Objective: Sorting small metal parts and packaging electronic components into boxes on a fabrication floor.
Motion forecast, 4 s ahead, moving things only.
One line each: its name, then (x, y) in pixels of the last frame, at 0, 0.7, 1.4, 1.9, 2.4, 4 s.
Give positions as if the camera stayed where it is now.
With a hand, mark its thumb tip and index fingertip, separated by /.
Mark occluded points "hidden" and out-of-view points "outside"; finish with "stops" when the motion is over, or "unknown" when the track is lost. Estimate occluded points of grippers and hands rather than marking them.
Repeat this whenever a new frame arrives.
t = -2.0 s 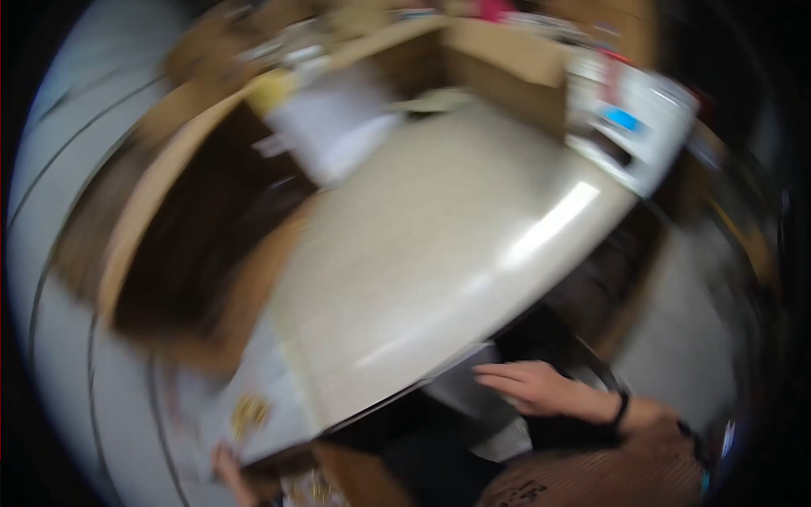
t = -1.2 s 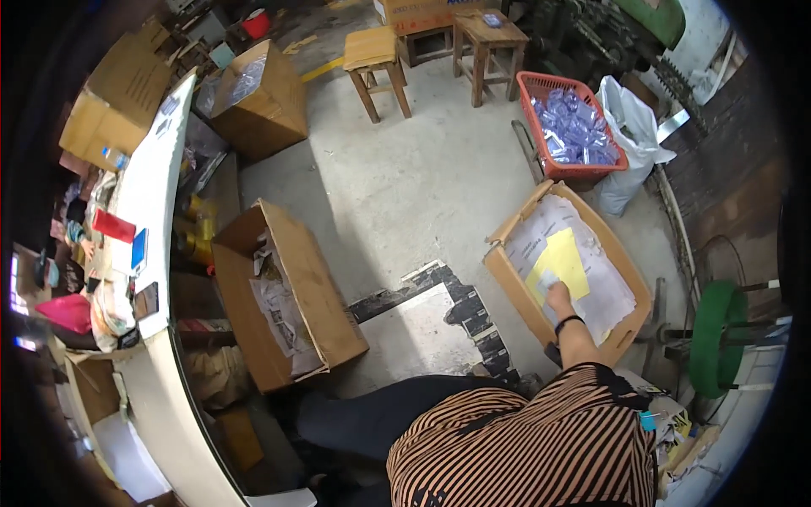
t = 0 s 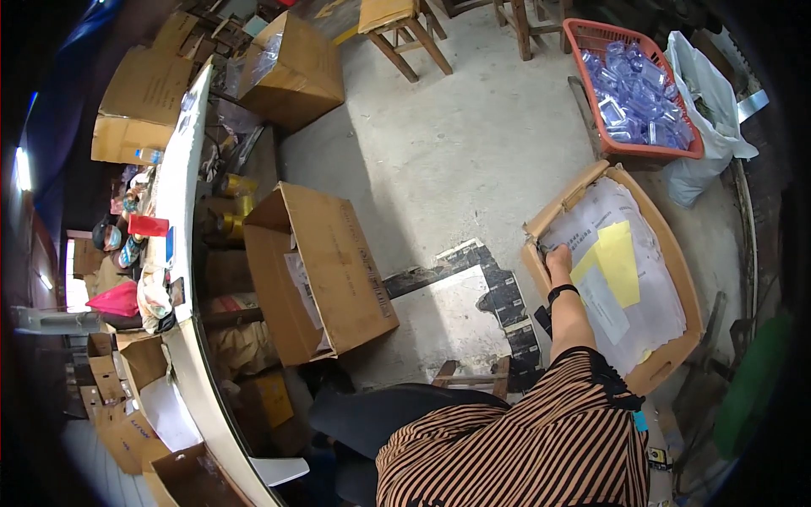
white printed newspaper sheet: (615, 273) (596, 263) (409, 391) (246, 419) outside outside
left hand: outside (244, 486)/(245, 474) (341, 401)/(338, 380) outside/(257, 505) outside outside
right hand: (549, 251)/(554, 251) (591, 255)/(590, 259) (359, 415)/(358, 416) (350, 351)/(352, 354) (339, 366)/(343, 368) (289, 489)/(289, 489)

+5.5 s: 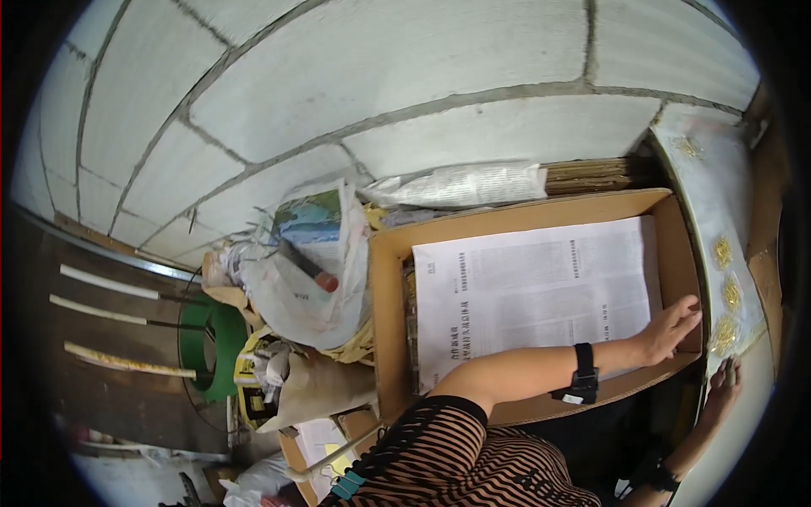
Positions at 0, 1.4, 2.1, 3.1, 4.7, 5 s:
clear pack of gold pins: (724, 335) (630, 330) (637, 347) (658, 355) stops
clear pack of gold pins: (731, 294) (731, 294) (731, 294) (727, 300) (652, 320) (652, 320)
left hand: (696, 314)/(693, 299) (630, 309)/(629, 315) (630, 336)/(629, 330) (663, 305)/(663, 306) (652, 254)/(648, 251) (709, 235)/(697, 227)
right hand: (731, 360)/(729, 358) (663, 432)/(662, 425) (649, 427)/(647, 421) (736, 316)/(735, 319) (672, 423)/(674, 411) (663, 430)/(666, 418)

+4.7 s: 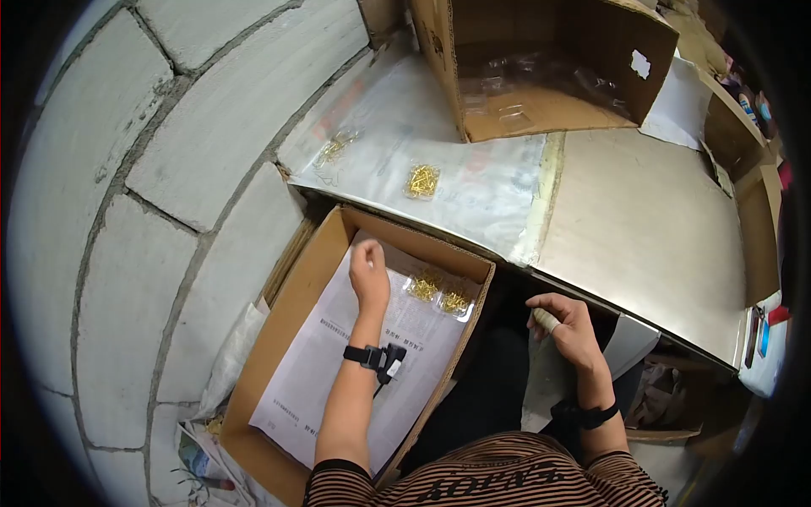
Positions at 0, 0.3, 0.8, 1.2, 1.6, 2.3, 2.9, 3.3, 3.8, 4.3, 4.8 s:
clear pack of gold pins: (423, 181) (423, 181) (400, 197) (385, 278) (396, 281) (396, 281) (396, 281) (396, 281) hidden hidden hidden
left hand: (381, 249)/(380, 249) (397, 183)/(388, 189) (381, 203)/(383, 207) (372, 281)/(372, 284) (371, 281)/(365, 275) (431, 297)/(425, 300) (441, 292)/(434, 284) (430, 312)/(428, 287) (503, 271)/(503, 243) (605, 351)/(607, 334) (629, 420)/(622, 420)
right hand: (540, 314)/(531, 305) (542, 325)/(534, 315) (528, 342)/(521, 333) (502, 357)/(495, 345) (514, 374)/(509, 361) (502, 385)/(500, 369) (504, 388)/(500, 373) (505, 394)/(508, 386) (594, 461)/(598, 454) (571, 481)/(570, 479) (609, 395)/(606, 393)

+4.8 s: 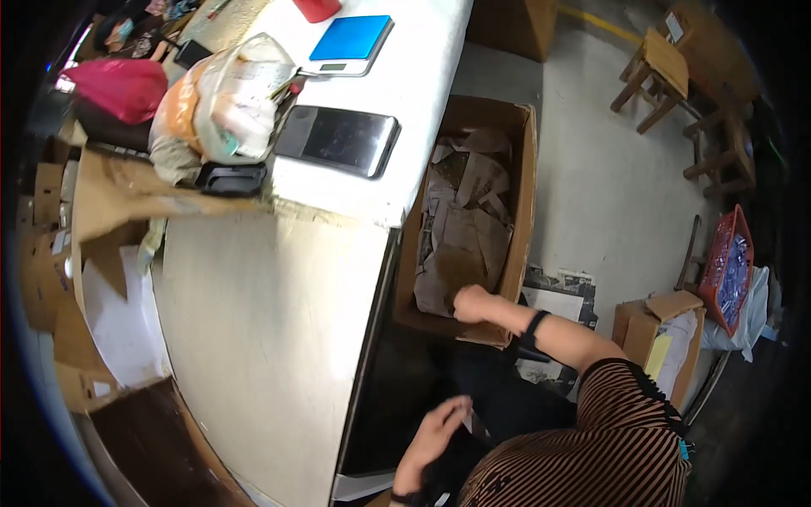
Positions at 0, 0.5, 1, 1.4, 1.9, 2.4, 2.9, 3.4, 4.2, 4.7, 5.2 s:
clump of gold pins: hidden hidden hidden hidden (442, 275) (430, 279) (446, 277) (474, 251) (222, 324) (242, 321) (184, 293)
crumpled newspaper sheet with blue picture: (456, 260) (456, 260) (456, 262) (455, 272) (448, 257) (463, 242) (470, 239) (483, 319) (379, 450) (370, 472) (384, 480)
left hand: (464, 412)/(468, 402) (437, 310)/(430, 310) (434, 321)/(430, 319) (452, 332)/(437, 320) (443, 324)/(441, 326) (433, 315)/(437, 318) (437, 327)/(445, 323) (446, 377)/(454, 359) (415, 444)/(422, 430) (416, 457)/(420, 444) (424, 464)/(429, 452)
right hand: (459, 313)/(459, 307) (484, 238)/(488, 237) (470, 257)/(470, 261) (452, 291)/(453, 292) (451, 278)/(459, 267) (445, 292)/(446, 274) (456, 286)/(463, 263) (492, 256)/(485, 227) (180, 333)/(192, 321) (222, 350)/(246, 338) (217, 373)/(232, 370)

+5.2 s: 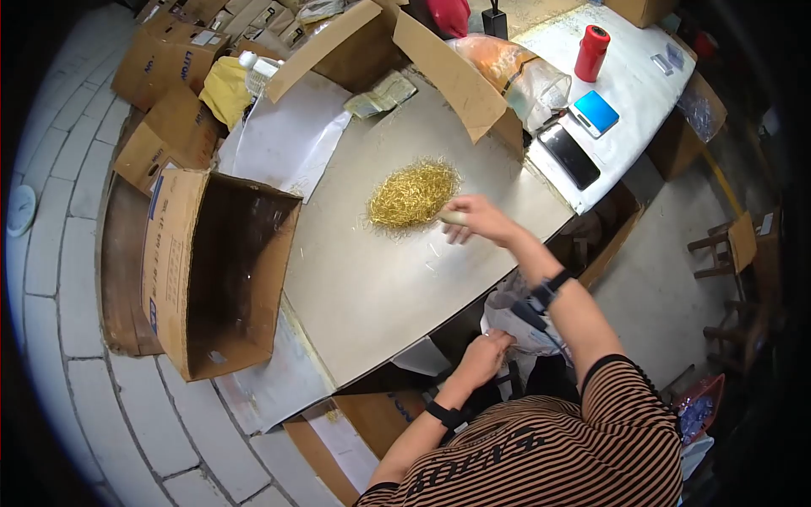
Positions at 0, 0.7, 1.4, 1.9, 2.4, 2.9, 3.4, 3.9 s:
crumpled newspaper sheet with blue picture: (520, 323) (386, 357) (372, 314) (379, 299) (392, 285) (399, 274) (397, 263) (395, 265)
left hand: (504, 348)/(513, 340) (250, 358)/(261, 365) (410, 359)/(394, 333) (411, 344)/(400, 318) (349, 352)/(328, 340) (391, 363)/(383, 341) (344, 350)/(347, 353) (343, 342)/(343, 343)
right hand: (444, 216)/(446, 222) (505, 362)/(483, 337) (408, 227)/(405, 211) (387, 300)/(369, 282) (461, 239)/(450, 217) (471, 318)/(441, 312) (515, 259)/(513, 253) (517, 250)/(521, 239)

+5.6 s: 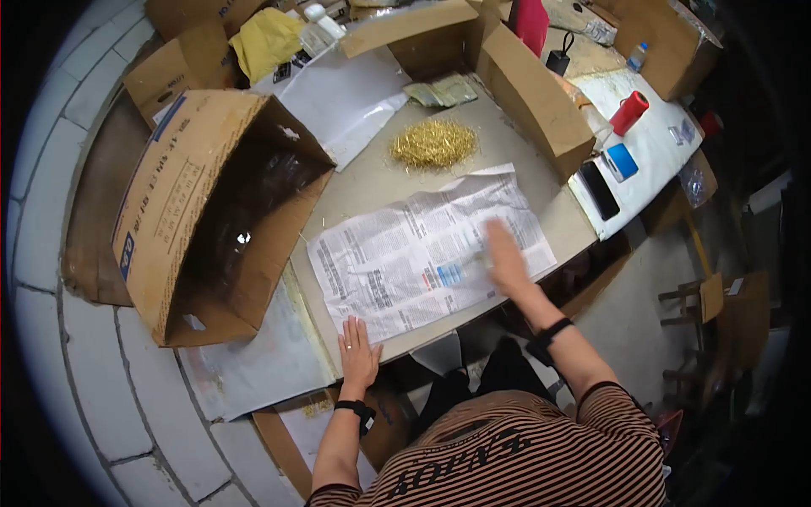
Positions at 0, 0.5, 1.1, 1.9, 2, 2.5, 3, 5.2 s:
clump of gold pins: (432, 143) (432, 143) (432, 143) (432, 143) (432, 143) hidden hidden (423, 185)
crumpled newspaper sheet with blue picture: (428, 256) (435, 261) (419, 275) (354, 341) (271, 429) outside outside hidden
left hand: (379, 346)/(359, 322) (377, 352)/(361, 329) (468, 327)/(484, 326) (329, 384)/(325, 373) (297, 480)/(287, 473) outside outside (326, 346)/(323, 340)
right hand: (482, 255)/(490, 226) (516, 196)/(518, 176) (541, 294)/(543, 295) (500, 319)/(477, 312) (444, 392)/(421, 376) outside outside (430, 212)/(410, 186)

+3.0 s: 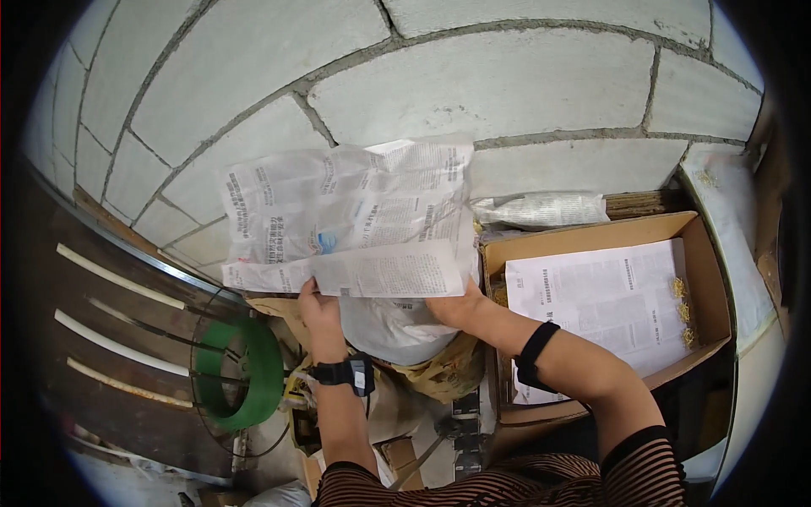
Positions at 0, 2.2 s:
left hand: (318, 281)/(317, 271) (751, 345)/(749, 340)

